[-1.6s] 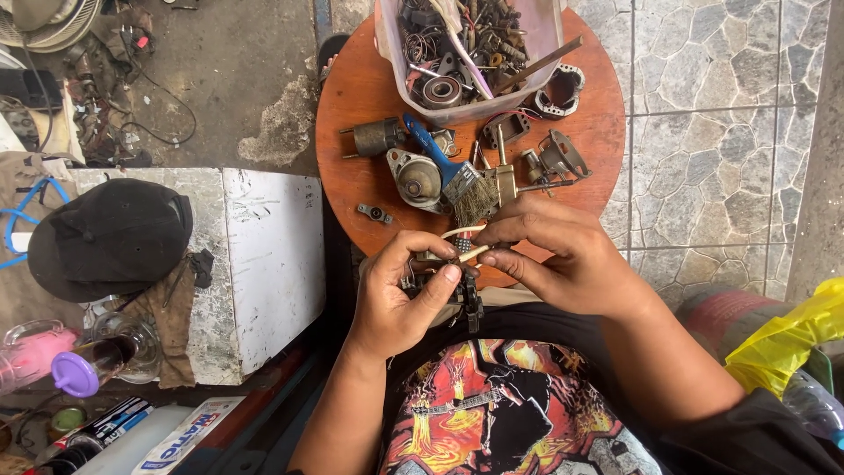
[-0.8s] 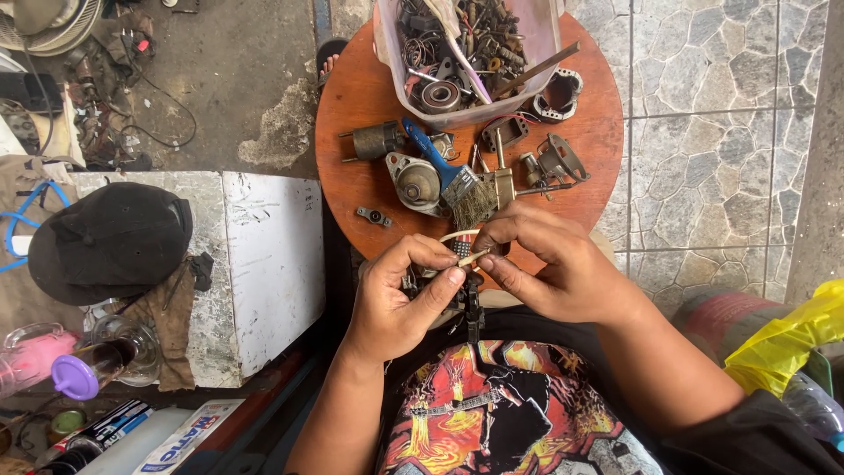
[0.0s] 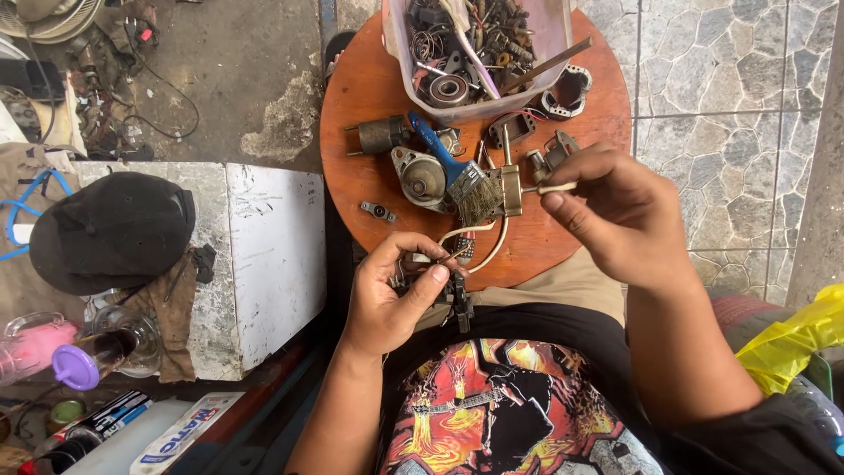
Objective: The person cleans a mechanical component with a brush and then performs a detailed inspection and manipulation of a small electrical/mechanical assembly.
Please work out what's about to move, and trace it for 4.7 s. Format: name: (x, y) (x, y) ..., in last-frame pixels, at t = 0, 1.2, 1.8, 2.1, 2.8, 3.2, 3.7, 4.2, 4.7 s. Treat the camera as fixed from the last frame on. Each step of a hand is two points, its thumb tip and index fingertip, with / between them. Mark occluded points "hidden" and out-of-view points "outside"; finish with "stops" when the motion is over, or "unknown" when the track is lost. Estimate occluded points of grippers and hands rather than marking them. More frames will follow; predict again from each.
short cream insulating sleeve: (557, 189) (478, 255) (475, 248) (478, 246) (471, 256) (474, 255) (472, 240) (475, 244) (546, 198)
left hand: (452, 271)/(450, 256) (456, 264)/(457, 254) (455, 267)/(450, 253) (458, 266)/(455, 255) (452, 268)/(453, 254) (456, 263)/(452, 260) (458, 250)/(463, 234) (465, 253)/(464, 241) (451, 254)/(448, 242)
right hand: (544, 197)/(551, 179) (480, 253)/(479, 254) (482, 257)/(476, 230) (482, 245)/(477, 234) (479, 254)/(479, 244) (481, 256)/(482, 251) (481, 237)/(481, 225) (477, 251)/(476, 233) (541, 203)/(544, 192)

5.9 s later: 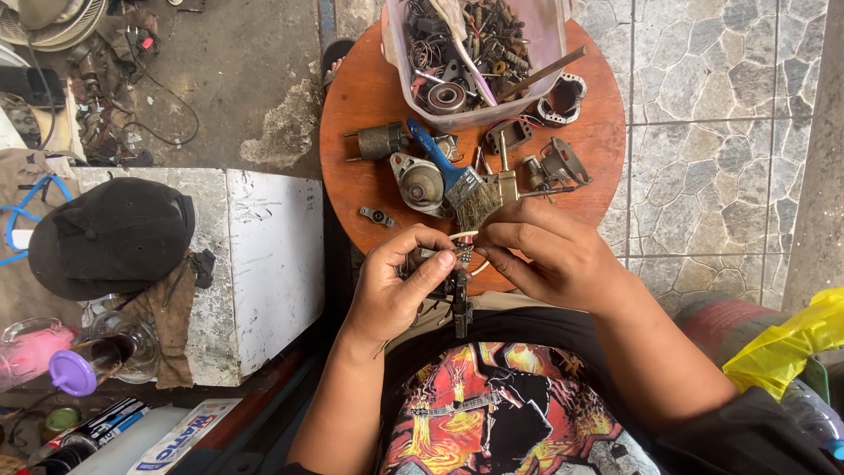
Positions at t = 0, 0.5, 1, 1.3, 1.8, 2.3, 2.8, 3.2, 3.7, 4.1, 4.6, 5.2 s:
black carbon brush holder assembly: (439, 280) (430, 270) (430, 266) (435, 272) (440, 277) (426, 272) (426, 272) (439, 272) (449, 277) (462, 319) (436, 263) (434, 275)
left hand: (450, 258)/(457, 255) (461, 257)/(462, 244) (452, 248)/(447, 237) (456, 251)/(453, 242) (458, 254)/(457, 244) (463, 254)/(461, 241) (459, 255)/(457, 243) (459, 261)/(462, 242) (460, 254)/(464, 240) (474, 258)/(491, 260) (453, 240)/(456, 239) (457, 253)/(461, 244)
right hand: (479, 243)/(479, 243) (478, 242)/(483, 245) (472, 239)/(475, 215) (474, 239)/(470, 240) (481, 239)/(481, 244) (475, 241)/(479, 243) (468, 253)/(466, 241) (472, 245)/(470, 240) (472, 235)/(472, 232) (487, 236)/(485, 239) (510, 215)/(499, 200) (488, 227)/(487, 217)

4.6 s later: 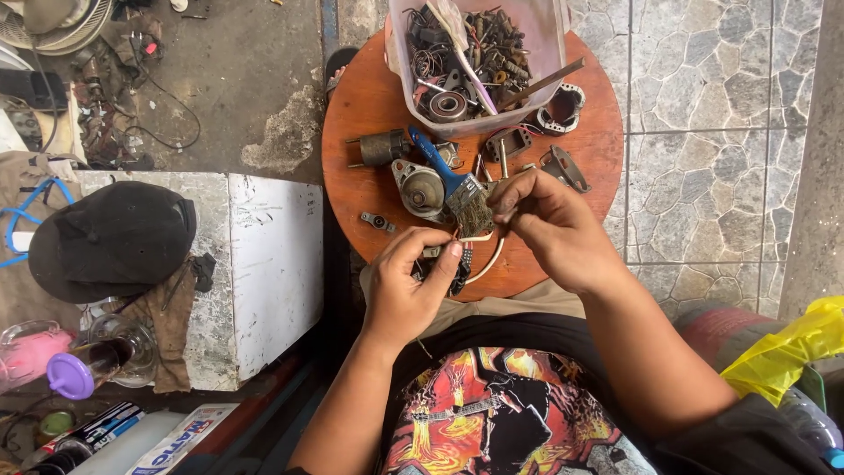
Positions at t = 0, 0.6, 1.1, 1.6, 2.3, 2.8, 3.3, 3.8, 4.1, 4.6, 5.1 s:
black carbon brush holder assembly: (437, 268) (435, 280) (438, 289) (438, 289) (438, 290) (436, 288) (441, 283) (445, 284) stops
short cream insulating sleeve: hidden (481, 236) (484, 240) (488, 242) (482, 250) (479, 254) (477, 257) (482, 254) (487, 251) stops
left hand: (454, 245)/(456, 244) (458, 257)/(462, 248) (460, 265)/(471, 259) (463, 265)/(469, 258) (462, 263)/(469, 258) (463, 263)/(468, 258) (459, 269)/(444, 255) (467, 266)/(454, 249) (476, 282)/(463, 242) (460, 264)/(461, 246) (464, 265)/(466, 250)
right hand: (509, 220)/(499, 206) (489, 232)/(487, 223) (492, 233)/(488, 235) (494, 235)/(490, 235) (493, 244)/(489, 246) (482, 253)/(477, 255) (482, 258)/(477, 251) (480, 261)/(478, 251) (482, 256)/(480, 247) (482, 250)/(480, 240) (485, 252)/(483, 249)

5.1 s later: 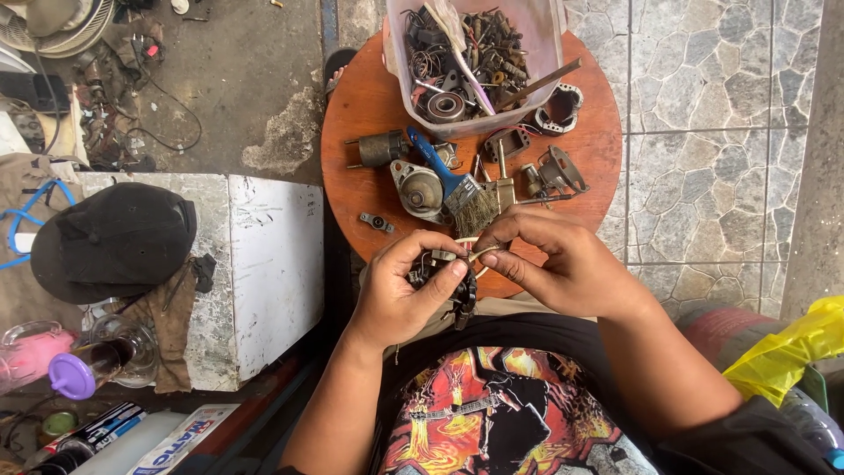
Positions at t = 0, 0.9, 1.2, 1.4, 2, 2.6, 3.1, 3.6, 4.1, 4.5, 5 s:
black carbon brush holder assembly: (444, 282) (444, 283) (439, 278) (436, 275) (439, 266) (427, 270) (436, 282) (428, 274) (423, 273) (432, 290) (424, 275)
short cream insulating sleeve: (484, 251) (498, 242) (526, 206) hidden hidden hidden hidden hidden hidden hidden hidden
right hand: (480, 252)/(479, 249) (486, 254)/(489, 241) (519, 214)/(522, 199) (500, 234)/(500, 220) (468, 250)/(467, 243) (471, 252)/(470, 235) (470, 255)/(468, 253) (478, 251)/(480, 251) (472, 247)/(471, 229) (469, 249)/(466, 254) (479, 248)/(480, 254)

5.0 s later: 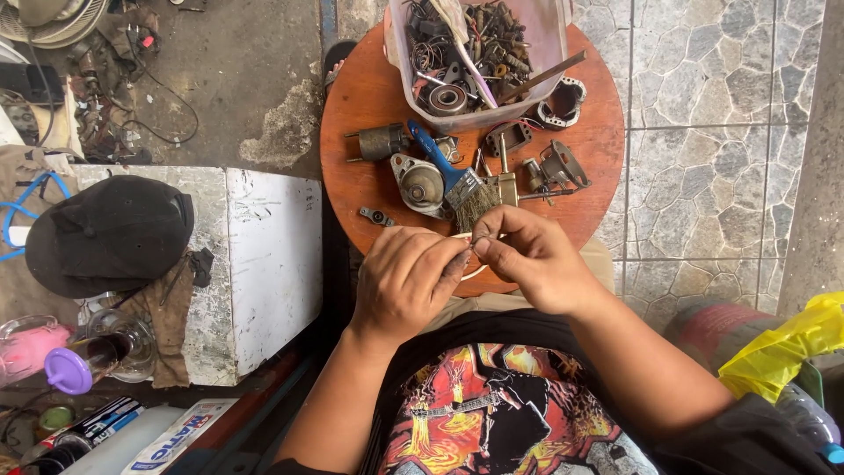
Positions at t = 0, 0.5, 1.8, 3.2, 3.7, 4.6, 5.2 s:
short cream insulating sleeve: hidden (495, 225) hidden (479, 240) (474, 254) (477, 264) (481, 268)
left hand: (468, 256)/(467, 240) (450, 244)/(449, 239) (460, 256)/(449, 243) (452, 257)/(453, 241) (454, 260)/(456, 250) (461, 272)/(459, 258) (469, 281)/(468, 263)
right hand: (481, 244)/(482, 250) (495, 231)/(503, 218) (471, 244)/(487, 217) (477, 251)/(480, 224) (480, 254)/(478, 242) (495, 263)/(494, 254) (493, 265)/(495, 261)

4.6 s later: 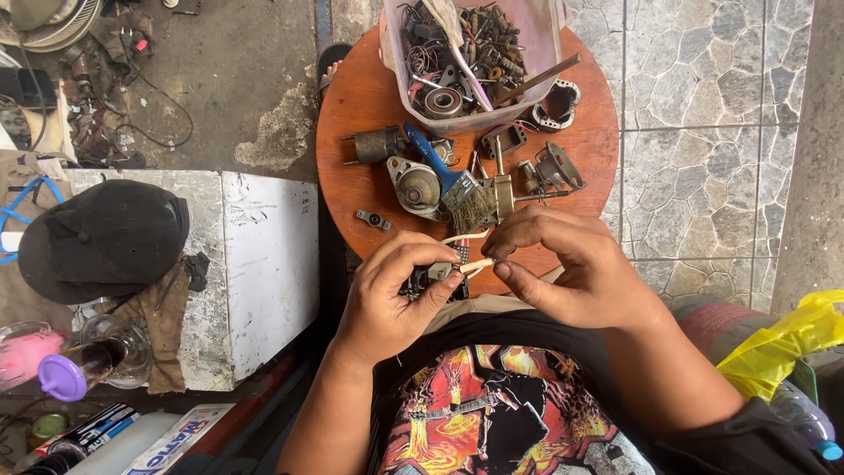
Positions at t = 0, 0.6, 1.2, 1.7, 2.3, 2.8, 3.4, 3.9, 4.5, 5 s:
short cream insulating sleeve: (475, 265) (478, 270) (463, 269) (468, 254) (463, 258) (462, 249) (461, 261) (467, 250) stops
left hand: (459, 274)/(456, 260) (467, 282)/(466, 264) (450, 276)/(448, 264) (454, 266)/(455, 252) (449, 264)/(447, 250) (450, 258)/(450, 245) (445, 265)/(447, 255) (455, 261)/(457, 247) (457, 262)/(451, 245) (450, 258)/(448, 243)
right hand: (492, 264)/(491, 256) (490, 267)/(492, 262) (492, 264)/(494, 256) (490, 241)/(493, 245) (482, 252)/(481, 251) (486, 235)/(479, 234) (479, 255)/(476, 255) (488, 240)/(492, 247) (470, 254)/(467, 249) (475, 252)/(473, 249)

